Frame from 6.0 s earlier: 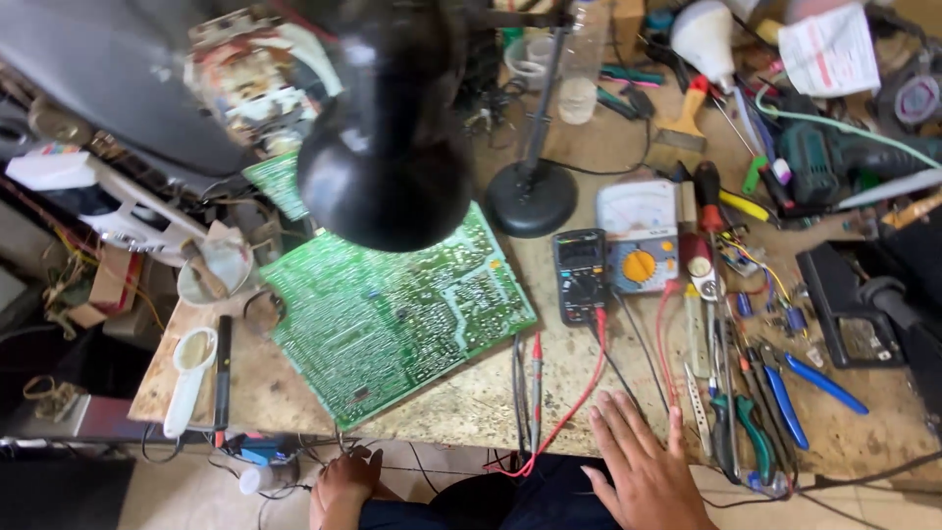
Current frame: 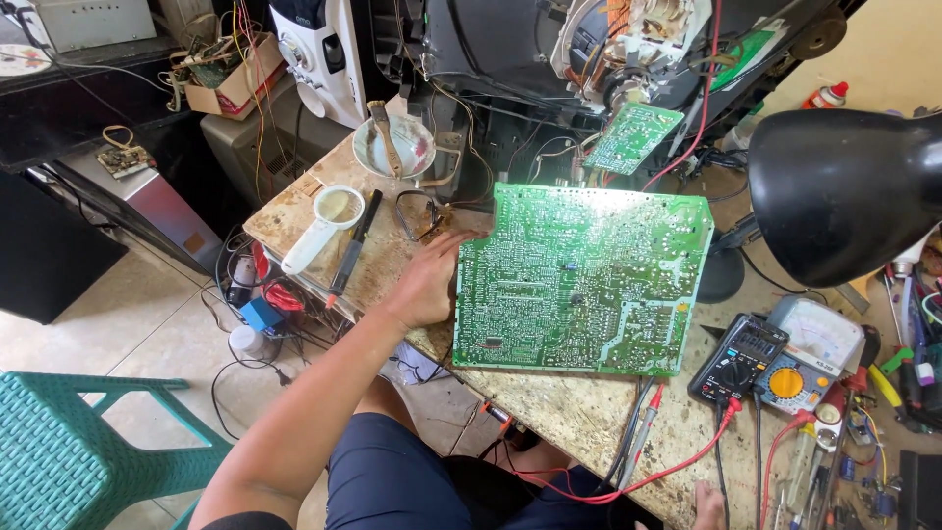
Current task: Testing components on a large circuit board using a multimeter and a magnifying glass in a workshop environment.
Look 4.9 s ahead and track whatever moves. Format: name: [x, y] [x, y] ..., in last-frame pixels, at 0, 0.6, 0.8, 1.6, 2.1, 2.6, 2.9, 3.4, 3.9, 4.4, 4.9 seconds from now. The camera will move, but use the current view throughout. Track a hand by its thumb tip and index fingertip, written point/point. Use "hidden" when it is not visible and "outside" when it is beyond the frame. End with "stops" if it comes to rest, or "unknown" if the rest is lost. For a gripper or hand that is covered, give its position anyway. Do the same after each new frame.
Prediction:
left hand: [481, 299]/[486, 247] [468, 287]/[481, 243] [467, 289]/[481, 245] [453, 307]/[475, 235] [463, 311]/[475, 242] [482, 315]/[477, 242] [470, 308]/[474, 242] [476, 303]/[481, 243] [447, 287]/[468, 237] [475, 281]/[466, 232] [454, 283]/[458, 235]
right hand: [669, 516]/[702, 490] [646, 527]/[693, 482] [648, 525]/[729, 487] [639, 522]/[691, 480] [643, 521]/[703, 481] [645, 523]/[689, 480] [643, 523]/[700, 479] [642, 524]/[698, 478] [637, 526]/[692, 481] outside/[694, 492] outside/[690, 485]

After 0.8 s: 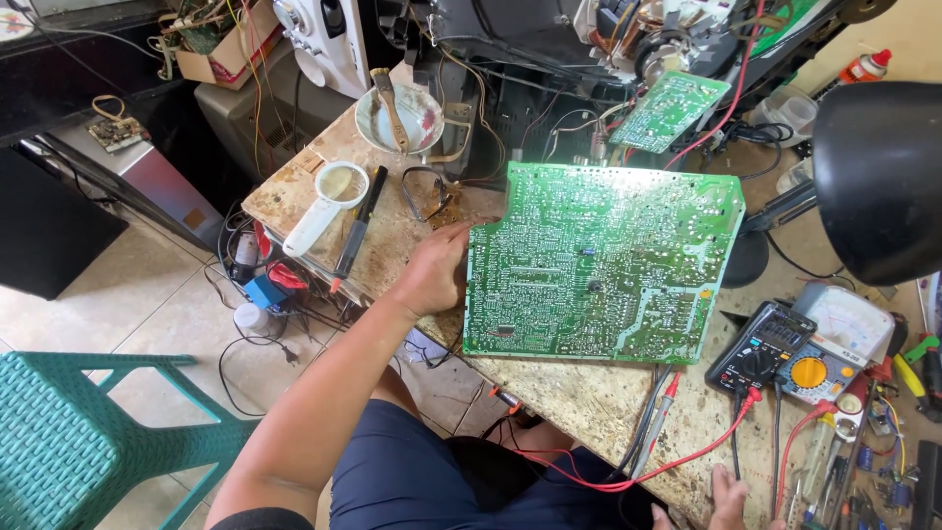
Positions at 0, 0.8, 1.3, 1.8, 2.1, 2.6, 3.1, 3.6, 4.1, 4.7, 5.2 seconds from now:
left hand: [475, 273]/[491, 228] [460, 292]/[485, 217] [471, 296]/[485, 225] [490, 301]/[486, 224] [478, 293]/[484, 225] [485, 288]/[491, 227] [454, 272]/[477, 219] [484, 266]/[475, 214] [462, 267]/[467, 216] [478, 263]/[478, 218] [475, 261]/[473, 214]
right hand: [656, 514]/[743, 480] [646, 510]/[702, 470] [652, 510]/[716, 473] [653, 512]/[700, 471] [652, 513]/[713, 471] [651, 514]/[710, 471] [646, 517]/[705, 474] [650, 524]/[706, 485] [649, 522]/[703, 479] stops

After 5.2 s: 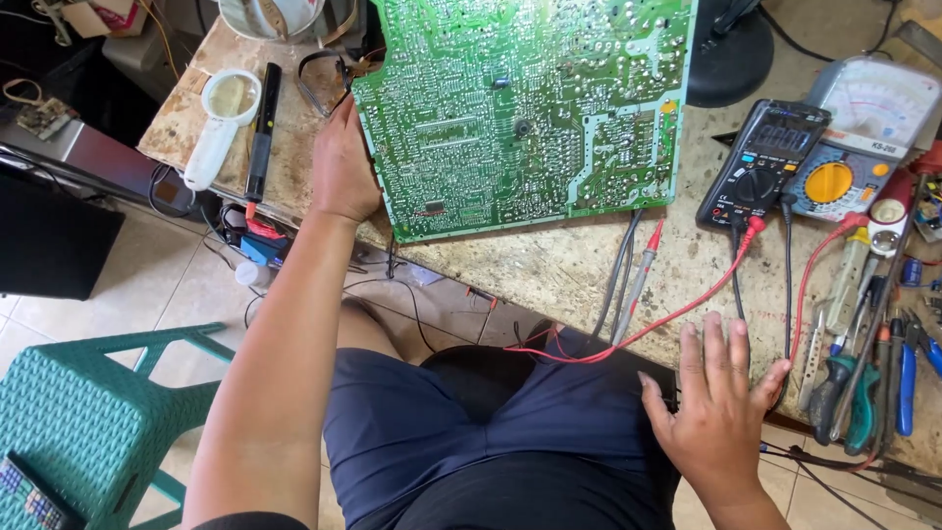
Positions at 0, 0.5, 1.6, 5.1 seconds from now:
grey multimeter probe with orange tip and red lead: [882, 371] hidden hidden [810, 299]
grey multimeter probe with black tip and black lead: [893, 374] hidden hidden [803, 308]
left hand: [398, 147]/[375, 88] [359, 142]/[355, 131] [337, 165]/[336, 140] [236, 150]/[192, 130]
right hand: [645, 382]/[692, 329] [646, 385]/[688, 335] [890, 358]/outside [863, 271]/[799, 298]

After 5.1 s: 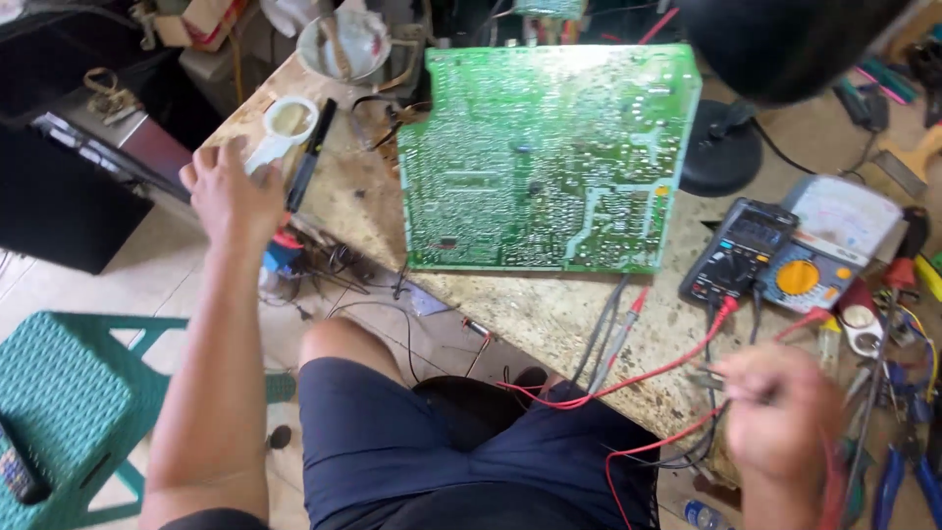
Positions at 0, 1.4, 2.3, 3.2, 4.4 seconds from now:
white magnifying glass: [280, 137] [590, 246] [566, 243] [553, 239] [564, 245]
grey multimeter probe with orange tip and red lead: [765, 390] [800, 244] [764, 247] [757, 247] [753, 251]
grey multimeter probe with black tip and black lead: [758, 397] [788, 263] [752, 265] [746, 265] [741, 266]
left hand: [274, 168]/[239, 146] [555, 284]/[536, 253] [542, 281]/[520, 255] [532, 279]/[507, 252] [541, 283]/[521, 255]
right hand: [812, 371]/[755, 387] [780, 232]/[790, 218] [744, 237]/[750, 226] [737, 237]/[742, 227] [732, 237]/[738, 228]

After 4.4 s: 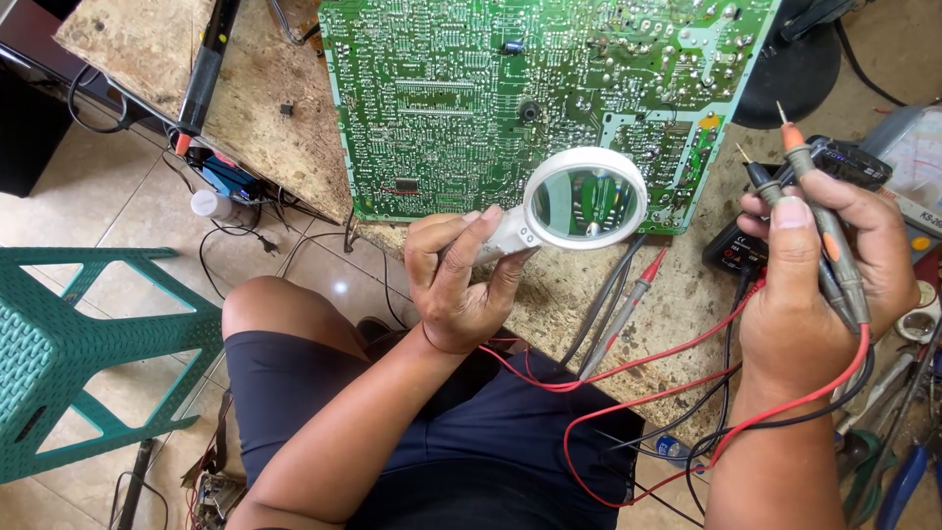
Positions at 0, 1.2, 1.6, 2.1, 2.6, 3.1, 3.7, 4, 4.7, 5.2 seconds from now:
white magnifying glass: [552, 213] [553, 214] [556, 219] [70, 75] [150, 41] stops
grey multimeter probe with orange tip and red lead: [823, 224] [817, 221] [813, 225] [812, 227] [728, 252] [604, 288] [652, 245] [647, 245] [644, 244] [656, 248]
grey multimeter probe with black tip and black lead: [801, 243] [796, 246] [792, 246] [788, 253] [704, 269] [585, 301] [474, 246] [477, 245] [482, 247] [489, 250]
left hand: [518, 254]/[492, 215] [520, 254]/[495, 214] [522, 257]/[496, 218] [116, 123]/[48, 112] [191, 81]/[155, 57] [541, 260]/[547, 241] [523, 211]/[511, 193] [522, 210]/[513, 197] [529, 213]/[526, 199] [533, 213]/[529, 198]
right hand: [796, 200]/[806, 187] [791, 205]/[801, 190] [786, 205]/[795, 189] [783, 207]/[793, 192] [664, 251]/[696, 231] [563, 286]/[566, 272] [636, 235]/[635, 215] [630, 239]/[633, 221] stops

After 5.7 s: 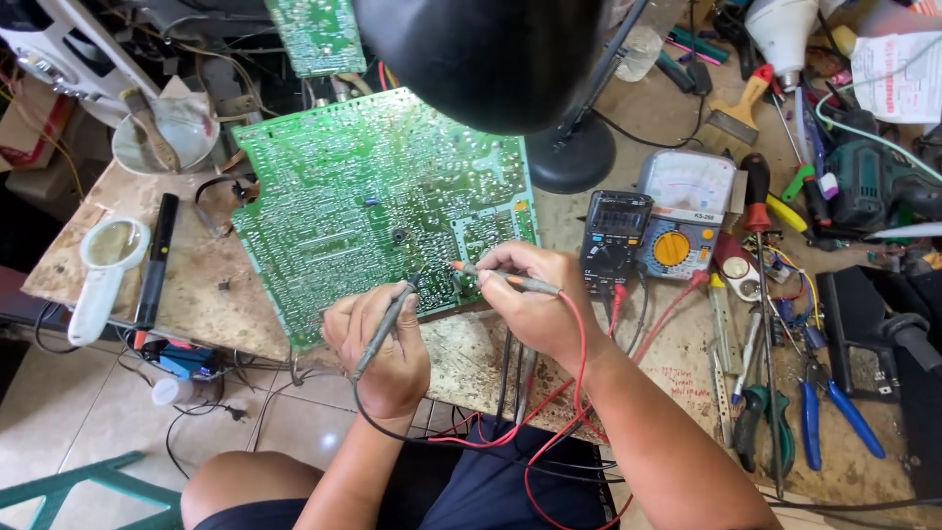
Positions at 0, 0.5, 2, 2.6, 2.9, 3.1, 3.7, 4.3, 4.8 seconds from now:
grey multimeter probe with orange tip and red lead: [508, 280] [512, 281] [513, 273] [489, 271] stops
grey multimeter probe with black tip and black lead: [384, 328] [387, 325] [418, 343] stops
left hand: [411, 293]/[405, 287] [411, 290]/[410, 285] [437, 302]/[429, 292] stops
right hand: [481, 275]/[475, 272] [491, 277]/[485, 275] [491, 268]/[483, 263] [469, 269]/[465, 253] [470, 266]/[467, 258] [471, 268]/[467, 261] stops

